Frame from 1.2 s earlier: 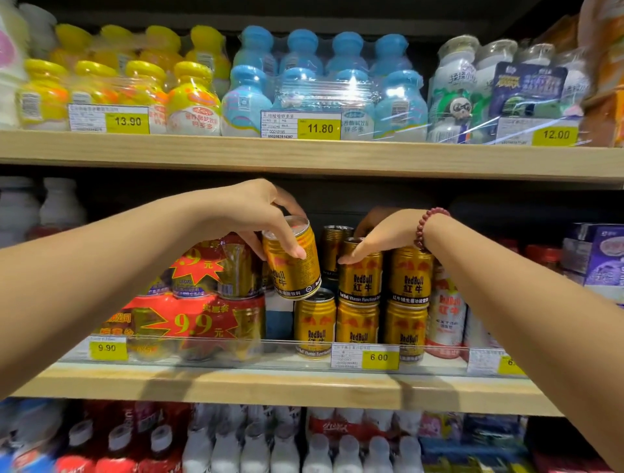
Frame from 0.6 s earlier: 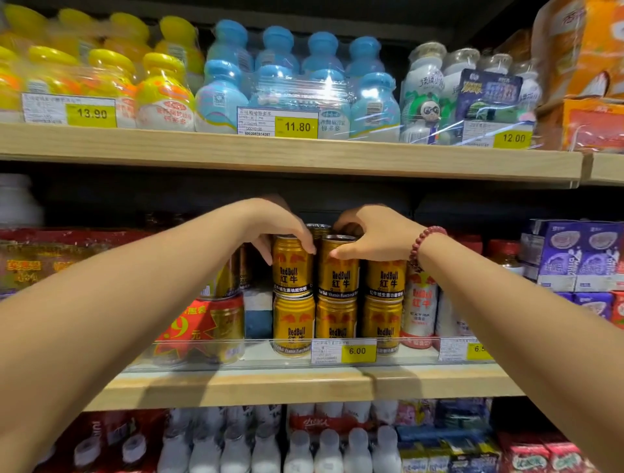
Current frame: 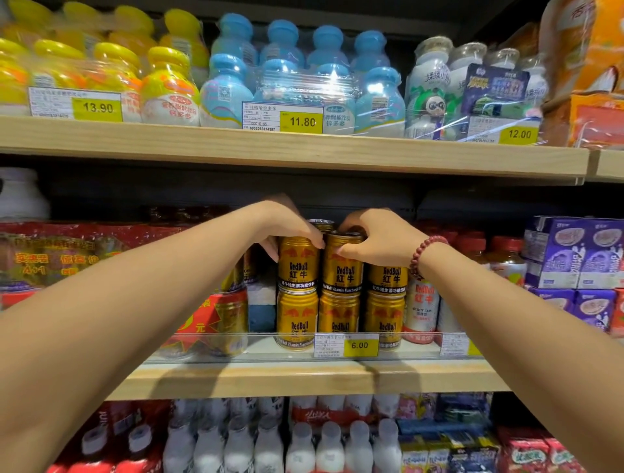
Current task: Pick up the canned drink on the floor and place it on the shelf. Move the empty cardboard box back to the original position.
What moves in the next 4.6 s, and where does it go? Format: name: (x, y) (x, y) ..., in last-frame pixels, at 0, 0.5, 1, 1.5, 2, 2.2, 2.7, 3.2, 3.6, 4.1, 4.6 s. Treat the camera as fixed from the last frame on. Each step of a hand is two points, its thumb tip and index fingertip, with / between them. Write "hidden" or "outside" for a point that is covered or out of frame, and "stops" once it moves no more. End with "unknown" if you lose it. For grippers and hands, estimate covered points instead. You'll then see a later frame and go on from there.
left hand: (324, 245)/(302, 235) (320, 257)/(303, 241) (313, 244)/(281, 213) (218, 298)/(211, 293) outside outside outside outside outside outside outside
right hand: (332, 245)/(334, 224) (332, 246)/(335, 227) (331, 241)/(334, 216) (240, 300)/(254, 278) outside outside outside outside outside outside outside

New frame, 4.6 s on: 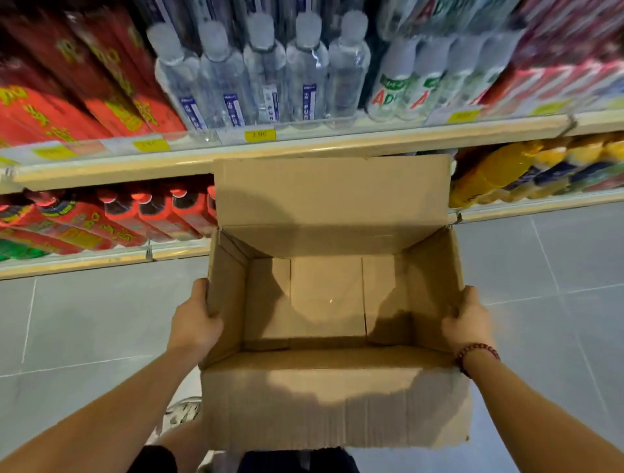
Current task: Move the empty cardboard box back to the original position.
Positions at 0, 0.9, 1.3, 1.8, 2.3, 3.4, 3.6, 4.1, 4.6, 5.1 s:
open empty cardboard box: (331, 302) hidden hidden hidden hidden hidden hidden hidden hidden outside
left hand: (215, 312)/(213, 286) (418, 194)/(461, 81) unknown
right hand: (454, 313)/(458, 300) outside unknown

